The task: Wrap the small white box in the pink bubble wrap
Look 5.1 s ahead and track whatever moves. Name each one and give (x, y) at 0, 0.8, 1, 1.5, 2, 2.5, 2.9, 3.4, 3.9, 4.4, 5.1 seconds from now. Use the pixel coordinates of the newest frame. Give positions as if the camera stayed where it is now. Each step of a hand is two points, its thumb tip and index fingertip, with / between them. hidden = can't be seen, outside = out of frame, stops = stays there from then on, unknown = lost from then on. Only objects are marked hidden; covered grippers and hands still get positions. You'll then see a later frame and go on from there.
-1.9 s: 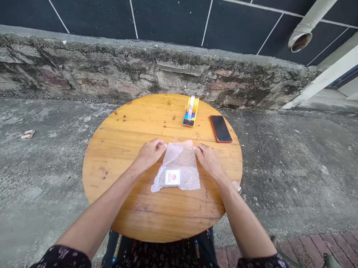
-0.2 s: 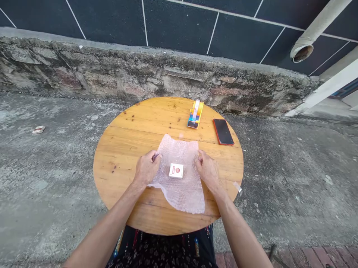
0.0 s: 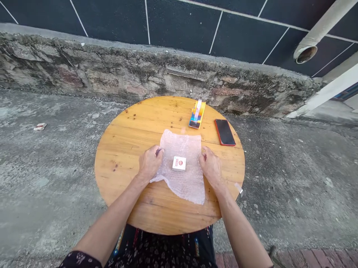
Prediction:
small white box with red logo: (180, 163) (179, 163) (179, 163) (179, 163) (190, 161) (191, 166) (180, 163) (179, 162) (179, 163) stops
left hand: (163, 151)/(162, 152) (157, 178)/(162, 167) (163, 178)/(169, 165) (159, 181)/(169, 166) (167, 187)/(172, 172) (172, 185)/(177, 170) (168, 187)/(169, 174) stops
right hand: (203, 156)/(201, 148) (189, 184)/(191, 169) (191, 182)/(191, 168) (191, 179)/(192, 168) (190, 167)/(190, 154) (192, 172)/(191, 159) (181, 170)/(179, 157) (183, 172)/(181, 154) (184, 171)/(180, 156) (183, 171)/(180, 157) (207, 183)/(205, 177)

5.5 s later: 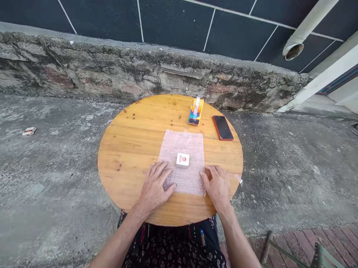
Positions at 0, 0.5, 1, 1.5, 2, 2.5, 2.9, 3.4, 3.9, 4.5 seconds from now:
small white box with red logo: (183, 160) (183, 160) (183, 160) (183, 160) (183, 160) (183, 160) (181, 162) (219, 163) (222, 166) (222, 166)
left hand: (172, 183)/(173, 172) (171, 187)/(172, 174) (170, 188)/(171, 174) (167, 188)/(171, 175) (155, 190)/(160, 184) (152, 192)/(157, 186) (155, 195)/(160, 186) (157, 192)/(160, 186) (169, 175)/(178, 168) (178, 171)/(179, 158)
right hand: (203, 173)/(205, 169) (205, 174)/(204, 177) (201, 175)/(199, 167) (213, 175)/(210, 170) (205, 192)/(202, 188) (196, 187)/(195, 178) (184, 169)/(181, 155) (220, 168)/(221, 156) (194, 173)/(187, 161) (189, 172)/(186, 160)

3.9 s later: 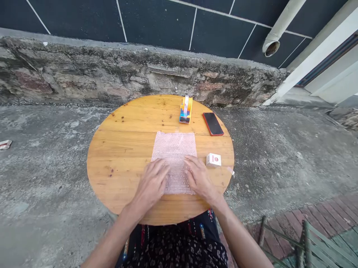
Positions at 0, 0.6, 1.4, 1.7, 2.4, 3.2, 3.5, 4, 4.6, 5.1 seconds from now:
pink bubble wrap sheet: (175, 162) (175, 162) (175, 162) (175, 162) (175, 162) (173, 158) (173, 156) (173, 152) (174, 149) (174, 148)
small white box with red logo: (214, 160) (214, 160) (177, 158) (174, 159) (174, 160) (174, 160) (173, 159) (175, 157) stops
left hand: (164, 175)/(172, 167) (173, 170)/(173, 156) (170, 184)/(170, 175) (170, 184)/(170, 174) (169, 184)/(169, 174) (166, 179)/(170, 178) (166, 175)/(169, 176) (168, 168)/(170, 169) (171, 155)/(171, 155) (170, 155)/(170, 155)
right hand: (188, 170)/(180, 159) (184, 170)/(180, 158) (184, 163)/(176, 152) (180, 164)/(171, 153) (181, 165)/(179, 152) (189, 172)/(187, 172) (177, 164)/(172, 153) (179, 159)/(174, 151) (188, 153)/(185, 150) (185, 169)/(177, 165)

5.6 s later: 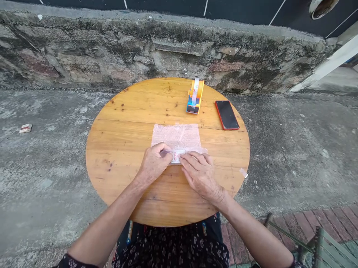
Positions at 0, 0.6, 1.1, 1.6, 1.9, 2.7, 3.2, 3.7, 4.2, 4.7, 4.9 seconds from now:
left hand: (170, 154)/(172, 154) (165, 152)/(167, 145) (174, 172)/(182, 159) (177, 170)/(183, 155) (177, 169)/(184, 156) (178, 170)/(184, 158) (148, 175)/(143, 165) (162, 161)/(156, 167) (163, 157)/(160, 161) (172, 154)/(169, 160) (172, 155)/(170, 161)
right hand: (185, 167)/(178, 159) (183, 164)/(175, 160) (184, 164)/(175, 160) (191, 164)/(181, 160) (203, 143)/(199, 140) (190, 155)/(183, 152) (180, 164)/(174, 160) (180, 162)/(176, 161) (179, 161)/(177, 161) (180, 160)/(175, 159) (184, 160)/(178, 161)

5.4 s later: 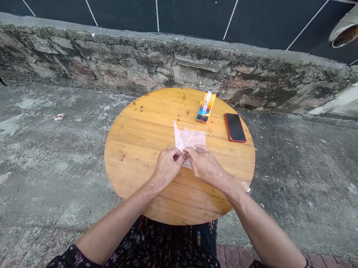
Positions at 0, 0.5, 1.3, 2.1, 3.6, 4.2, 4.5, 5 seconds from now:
left hand: (182, 156)/(184, 161) (180, 167)/(188, 165) (183, 165)/(190, 162) (183, 163)/(186, 166) (183, 163)/(186, 166) (186, 163)/(189, 164) (185, 165)/(189, 164) (184, 165)/(187, 165)
right hand: (192, 159)/(183, 155) (195, 156)/(185, 153) (188, 146)/(188, 149) (193, 135)/(189, 125) (203, 168)/(197, 161) (197, 169)/(191, 167) (213, 165)/(210, 160) (203, 166)/(205, 170)

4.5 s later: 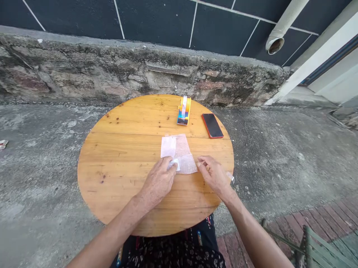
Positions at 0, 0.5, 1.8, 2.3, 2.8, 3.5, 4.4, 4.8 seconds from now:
pink bubble wrap sheet: (177, 155) (176, 154) (171, 152) stops
left hand: (173, 171)/(177, 168) (172, 170)/(175, 169) (171, 171)/(176, 167) (172, 171)/(176, 171) (166, 176)/(176, 171) (166, 166)/(170, 162) (171, 164)/(175, 159) (171, 164)/(176, 160)
right hand: (198, 164)/(195, 160) (190, 166)/(193, 170) (179, 165)/(175, 168) (176, 164)/(174, 168) (179, 170)/(169, 166) (175, 168)/(169, 167) (185, 152)/(177, 148) (182, 151)/(176, 154)

